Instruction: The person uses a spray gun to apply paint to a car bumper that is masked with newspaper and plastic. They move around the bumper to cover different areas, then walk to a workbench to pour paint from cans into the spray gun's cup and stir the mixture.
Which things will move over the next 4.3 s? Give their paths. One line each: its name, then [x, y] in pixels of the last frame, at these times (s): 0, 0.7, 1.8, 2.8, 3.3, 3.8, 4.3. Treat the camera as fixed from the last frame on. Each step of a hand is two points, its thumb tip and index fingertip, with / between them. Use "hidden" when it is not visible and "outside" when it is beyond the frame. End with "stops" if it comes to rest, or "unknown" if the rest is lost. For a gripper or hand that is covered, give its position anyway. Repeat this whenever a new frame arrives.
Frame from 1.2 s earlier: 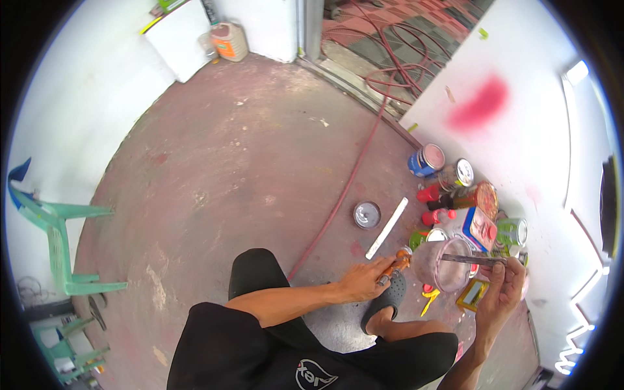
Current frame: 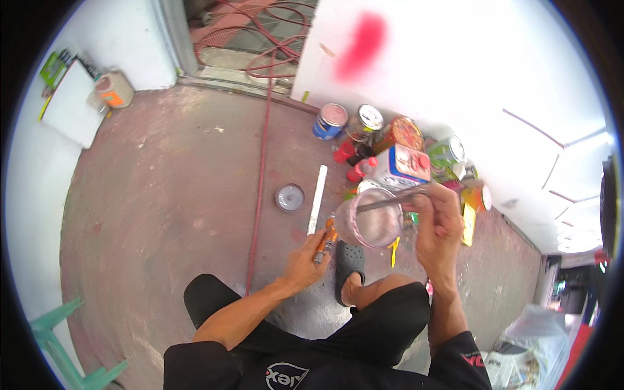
metal stirring stick: [392, 202] [386, 217] [382, 216] [387, 205] [386, 219] [379, 217] [381, 208]
right hand: [419, 199]/[421, 190] [412, 208]/[415, 199] [407, 219]/[408, 211] [426, 203]/[425, 196] [420, 211]/[422, 200] [408, 211]/[410, 200] [409, 206]/[413, 196]

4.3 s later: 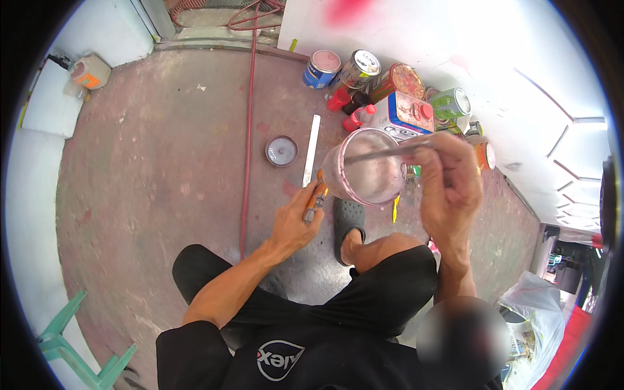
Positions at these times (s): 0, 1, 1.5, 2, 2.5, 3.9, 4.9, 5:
spray gun with clear cup: [343, 175] [321, 162] [266, 146] [231, 148] [248, 141] [220, 168] [165, 215] [129, 300]
metal stirring stick: [386, 154] [406, 136] [382, 121] [370, 98] [410, 128] [404, 99] hidden hidden
left hand: [317, 206]/[316, 182] [303, 198]/[299, 176] [272, 184]/[271, 173] [253, 184]/[252, 174] [265, 181]/[266, 172] [246, 190]/[246, 181] [208, 307]/[154, 263] [224, 380]/[146, 334]
right hand: [419, 154]/[423, 141] [476, 151]/[474, 139] [424, 142]/[420, 141] [394, 128]/[395, 128] [428, 164]/[427, 162] [311, 165]/[318, 136] unknown

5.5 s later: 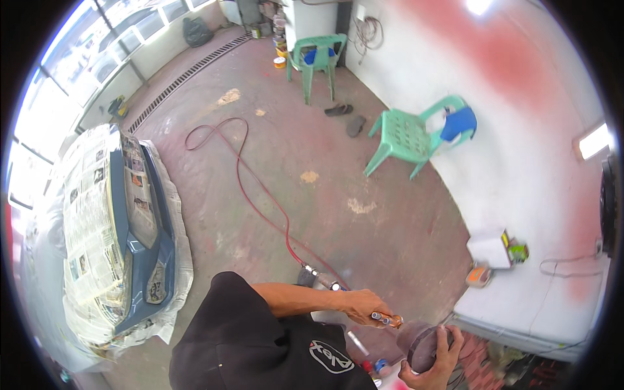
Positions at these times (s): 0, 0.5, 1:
spray gun with clear cup: [405, 333] [392, 205] [358, 73]
round gray cup lid: [429, 349] [403, 193] [362, 32]
left hand: [379, 327]/[389, 320] [362, 217]/[370, 204] [345, 96]/[342, 81]
right hand: [402, 362]/[441, 327] [389, 214]/[415, 161] [349, 47]/[373, 23]

